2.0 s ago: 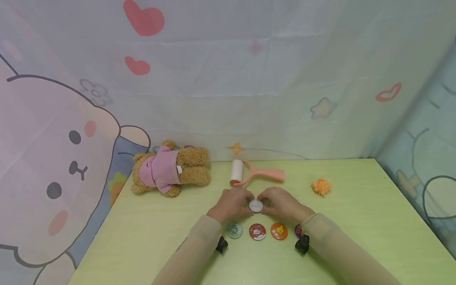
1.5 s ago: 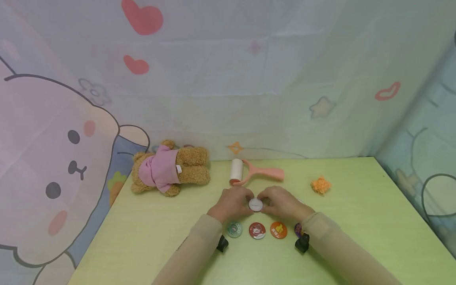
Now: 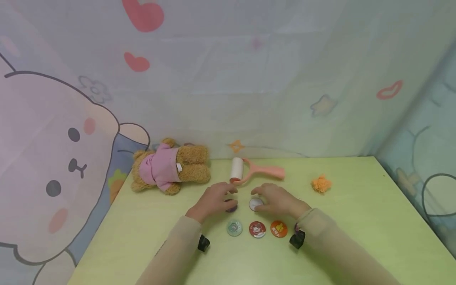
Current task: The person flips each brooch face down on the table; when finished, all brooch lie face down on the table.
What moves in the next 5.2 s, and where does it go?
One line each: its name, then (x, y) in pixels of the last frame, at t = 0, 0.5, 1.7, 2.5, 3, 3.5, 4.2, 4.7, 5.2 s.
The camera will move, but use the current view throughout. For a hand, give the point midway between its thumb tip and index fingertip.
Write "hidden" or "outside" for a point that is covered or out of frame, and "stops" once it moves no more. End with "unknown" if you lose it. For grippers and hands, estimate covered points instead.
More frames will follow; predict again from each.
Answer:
left hand: (235, 194) (227, 199) (226, 202) (227, 202) (227, 202) (227, 201) (226, 201) (225, 198) (225, 197)
right hand: (251, 198) (239, 199) (233, 203) (232, 202) (232, 202) (233, 202) (233, 202) (232, 198) (233, 195)

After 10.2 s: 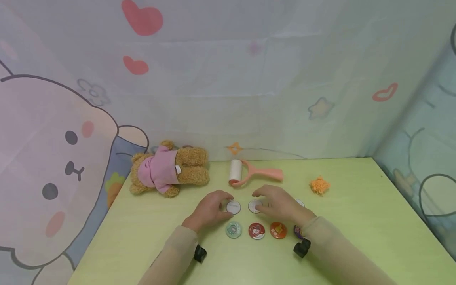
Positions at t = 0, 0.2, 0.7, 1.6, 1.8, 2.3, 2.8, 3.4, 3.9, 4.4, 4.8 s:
left hand: (231, 202) (233, 199) (255, 209) (288, 227) (292, 228) (292, 228) (292, 229) (293, 230) (293, 229) (293, 228) (291, 225)
right hand: (251, 198) (260, 198) (281, 210) (297, 226) (299, 227) (300, 228) (299, 228) (298, 228) (298, 228) (298, 227) (297, 225)

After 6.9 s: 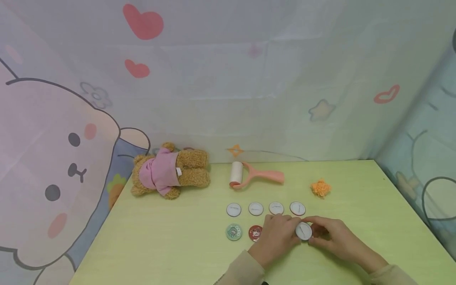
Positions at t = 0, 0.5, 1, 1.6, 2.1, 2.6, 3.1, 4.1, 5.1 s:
purple and yellow round brooch: (304, 231) (307, 240) (306, 239) (303, 234) (299, 233) stops
left hand: (294, 227) (293, 228) (294, 233) (292, 231) (281, 217) (269, 223) (269, 225) (271, 229) (271, 230)
right hand: (298, 225) (299, 226) (299, 233) (297, 228) (296, 226) (282, 227) (278, 229) stops

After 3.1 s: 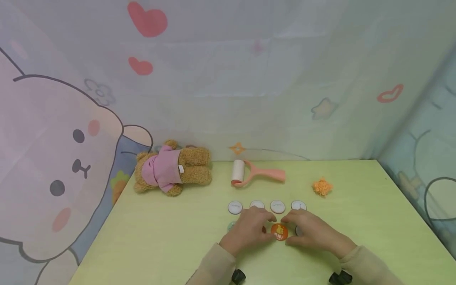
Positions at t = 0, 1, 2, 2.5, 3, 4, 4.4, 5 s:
orange round brooch: (279, 232) (279, 232) (279, 231) (280, 231) (281, 230) (280, 224) stops
left hand: (270, 223) (272, 227) (272, 228) (271, 228) (271, 226) (272, 217) stops
right hand: (279, 227) (276, 226) (277, 226) (278, 226) (278, 226) (278, 218) stops

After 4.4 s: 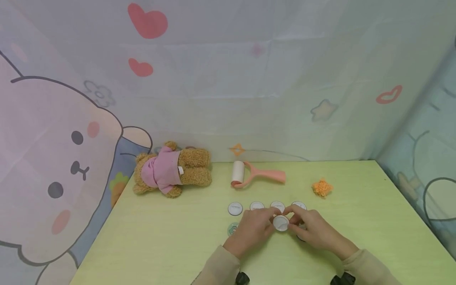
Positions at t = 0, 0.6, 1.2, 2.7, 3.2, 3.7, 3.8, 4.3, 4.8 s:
left hand: (273, 214) (274, 216) (274, 218) (273, 224) (272, 226) (272, 226) (272, 226) (270, 220) (260, 218)
right hand: (280, 216) (280, 217) (276, 219) (277, 225) (278, 225) (278, 226) (278, 226) (277, 224) (269, 221)

